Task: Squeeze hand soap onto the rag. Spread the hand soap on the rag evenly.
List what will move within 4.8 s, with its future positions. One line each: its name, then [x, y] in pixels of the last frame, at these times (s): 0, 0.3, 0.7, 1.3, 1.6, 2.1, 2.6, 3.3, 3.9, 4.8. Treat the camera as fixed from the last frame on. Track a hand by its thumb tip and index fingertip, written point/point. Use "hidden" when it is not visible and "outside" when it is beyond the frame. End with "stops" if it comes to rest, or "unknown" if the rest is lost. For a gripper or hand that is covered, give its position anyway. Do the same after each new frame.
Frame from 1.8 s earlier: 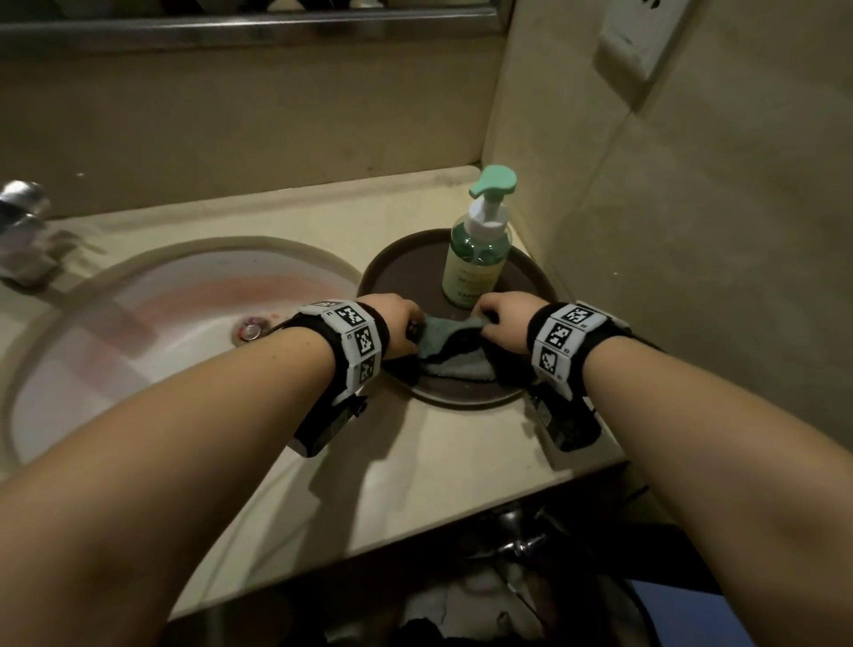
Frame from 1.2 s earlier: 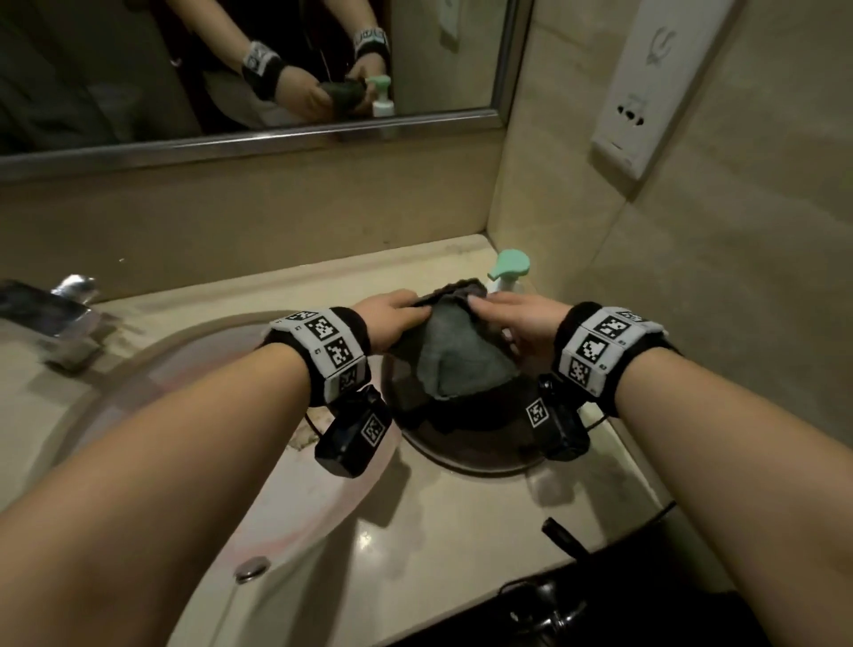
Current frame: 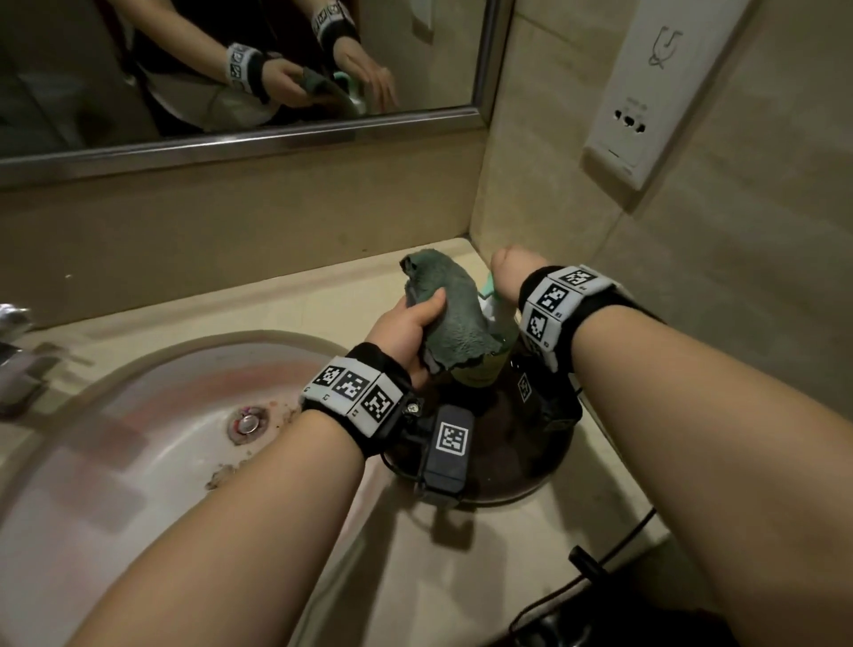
gray-green rag: [450, 311] [453, 319] [450, 321] [451, 318] [437, 310] [375, 284] [320, 310] [319, 280] [327, 281] [286, 267]
left hand: [446, 298]/[451, 285] [445, 297]/[455, 289] [435, 302]/[443, 296] [441, 302]/[449, 284] [418, 292]/[432, 283] [328, 247]/[382, 252] [291, 258]/[343, 265] [276, 242]/[325, 251] [304, 255]/[342, 246] [269, 235]/[310, 232]
right hand: [511, 270]/[508, 273] [502, 283]/[504, 280] [498, 283]/[500, 284] [495, 282]/[500, 284] [487, 241]/[491, 266] [422, 234]/[413, 226] [326, 282]/[321, 267] [371, 235]/[364, 219] [357, 240]/[338, 229] [309, 268]/[300, 268]

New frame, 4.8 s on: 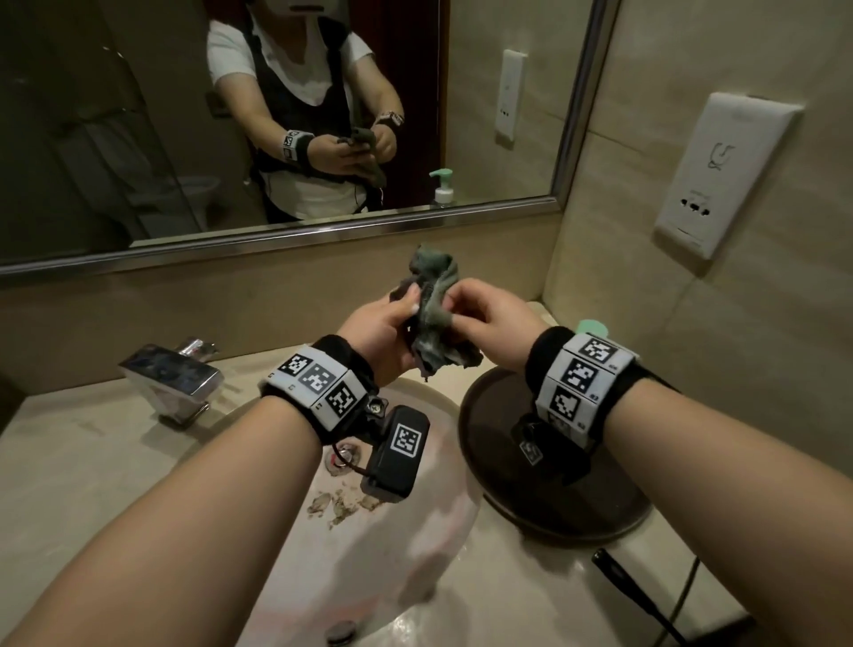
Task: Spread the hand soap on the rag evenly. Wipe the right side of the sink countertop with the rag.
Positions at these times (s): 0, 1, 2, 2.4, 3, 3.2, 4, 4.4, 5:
gray-green rag: [433, 311] [445, 323] [513, 241] [569, 268] [520, 316] [511, 320] [523, 316] [537, 335] [526, 319]
left hand: [419, 288]/[447, 287] [433, 299]/[452, 295] [445, 243]/[457, 249] [470, 308]/[469, 315] [480, 338]/[469, 325] [489, 350]/[465, 322] [497, 366]/[466, 324] stops
right hand: [445, 313]/[442, 312] [469, 311]/[464, 309] [535, 210]/[535, 210] [579, 241]/[586, 238] [535, 287]/[535, 292] [524, 315]/[518, 304] [516, 323]/[514, 307] [533, 348]/[528, 327] [519, 329]/[516, 311]

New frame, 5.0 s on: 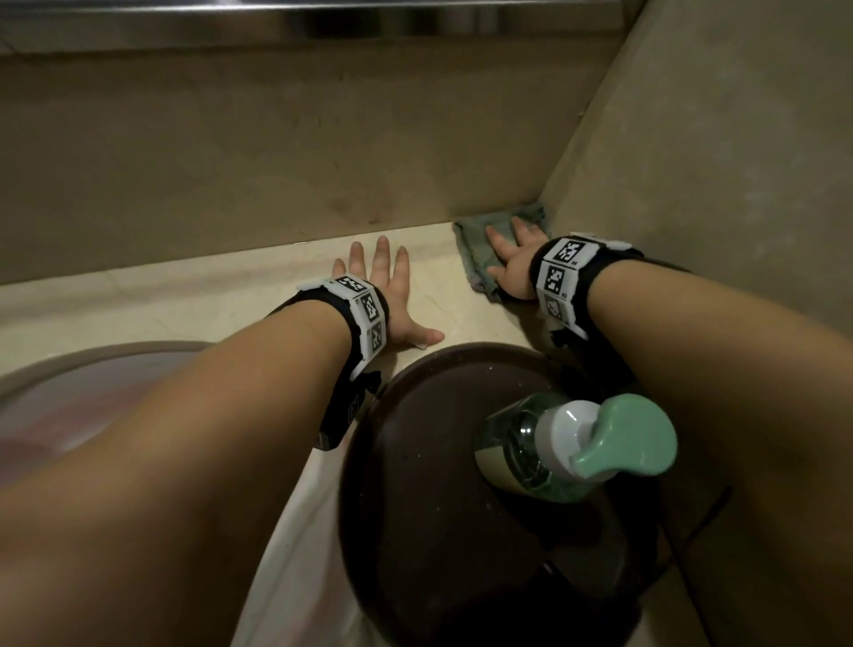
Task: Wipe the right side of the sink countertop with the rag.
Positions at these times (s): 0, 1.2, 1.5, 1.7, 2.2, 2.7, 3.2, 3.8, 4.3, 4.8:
gray-green rag: [500, 247] [492, 242] [509, 270] [517, 291] [499, 245] [450, 249] [497, 242] [513, 285] [498, 243] [453, 261]
left hand: [439, 334]/[399, 247] [440, 334]/[398, 248] [440, 333]/[398, 247] [440, 333]/[398, 248] [440, 333]/[398, 247] [441, 333]/[397, 248] [440, 333]/[397, 246] [440, 333]/[398, 248] [440, 332]/[399, 247] [422, 304]/[394, 250]
right hand: [485, 267]/[488, 228] [478, 260]/[478, 224] [496, 294]/[496, 251] [503, 319]/[504, 272] [484, 265]/[487, 225] [436, 273]/[431, 234] [485, 257]/[486, 223] [503, 314]/[503, 264] [486, 266]/[488, 221] [454, 280]/[440, 241]

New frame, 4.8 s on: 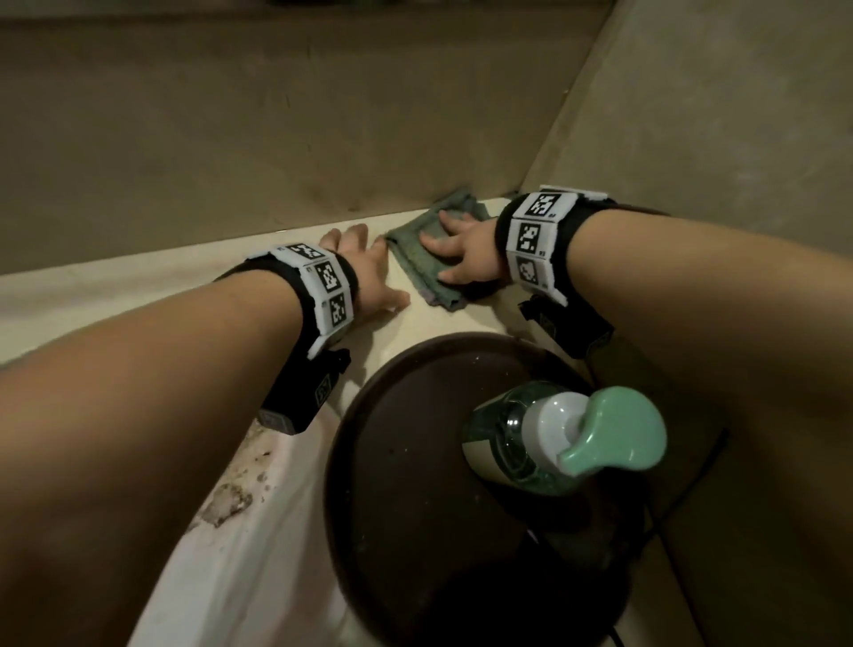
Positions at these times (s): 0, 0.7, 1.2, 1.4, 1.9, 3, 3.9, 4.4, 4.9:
gray-green rag: [437, 248] [471, 251] [494, 181] [528, 150] [759, 165] outside outside [633, 620] outside
left hand: [405, 293]/[376, 238] [441, 196]/[457, 190] [490, 93]/[502, 78] [513, 27]/[540, 14] unknown
right hand: [438, 268]/[424, 228] [483, 208]/[476, 190] [537, 115]/[534, 102] [592, 56]/[595, 38] unknown

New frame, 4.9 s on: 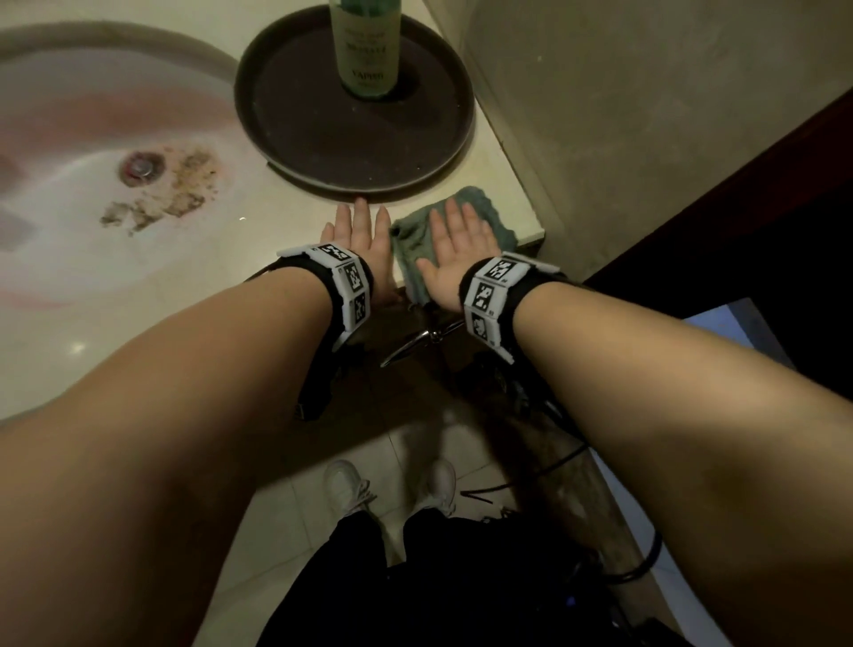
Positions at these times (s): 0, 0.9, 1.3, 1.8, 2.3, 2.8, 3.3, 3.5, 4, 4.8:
gray-green rag: [448, 241] [477, 187] [487, 211] [458, 238] [483, 208] [479, 190] [475, 233] [442, 247] [495, 225] [470, 219]
left hand: [410, 293]/[377, 206] [400, 291]/[378, 210] [400, 293]/[379, 210] [403, 288]/[380, 209] [398, 290]/[380, 211] [402, 290]/[379, 211] [400, 287]/[380, 211] [410, 282]/[382, 211] [399, 290]/[380, 210] [391, 284]/[375, 227]
right hand: [421, 257]/[438, 206] [452, 197]/[469, 155] [466, 225]/[480, 180] [430, 252]/[452, 205] [458, 219]/[476, 177] [453, 201]/[473, 159] [448, 244]/[470, 198] [411, 263]/[431, 210] [471, 236]/[491, 193] [475, 234]/[473, 207]

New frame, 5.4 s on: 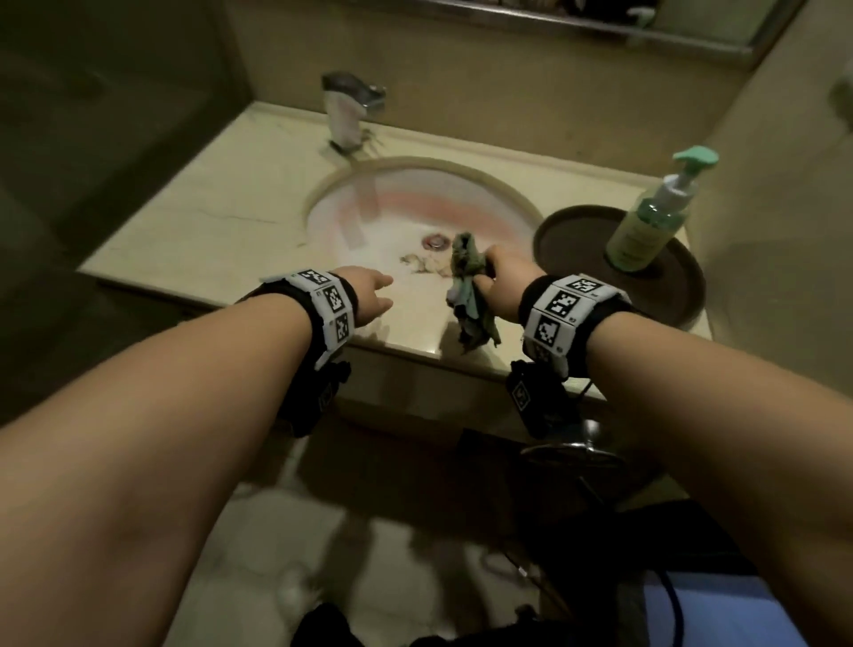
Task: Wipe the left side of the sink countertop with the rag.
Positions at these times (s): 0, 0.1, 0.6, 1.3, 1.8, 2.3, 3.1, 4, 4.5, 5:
gray-green rag: [469, 291] [406, 282] [117, 262] [106, 234] [136, 257] [158, 243] [144, 272] [167, 234] [135, 271] [169, 270]
left hand: [390, 297]/[387, 274] [340, 268]/[339, 268] [85, 218]/[98, 233] [58, 207]/[62, 194] [109, 222]/[97, 209] [167, 241]/[153, 213] [153, 279]/[144, 245] [173, 233]/[164, 205] [142, 274]/[129, 243] [176, 277]/[166, 241]
right hand: [474, 273]/[475, 264] [405, 261]/[412, 256] [113, 251]/[134, 244] [139, 208]/[141, 210] [172, 220]/[188, 207] [199, 238]/[217, 213] [208, 249]/[214, 221] [236, 244]/[224, 212] [228, 241]/[222, 210] [236, 241]/[227, 216]

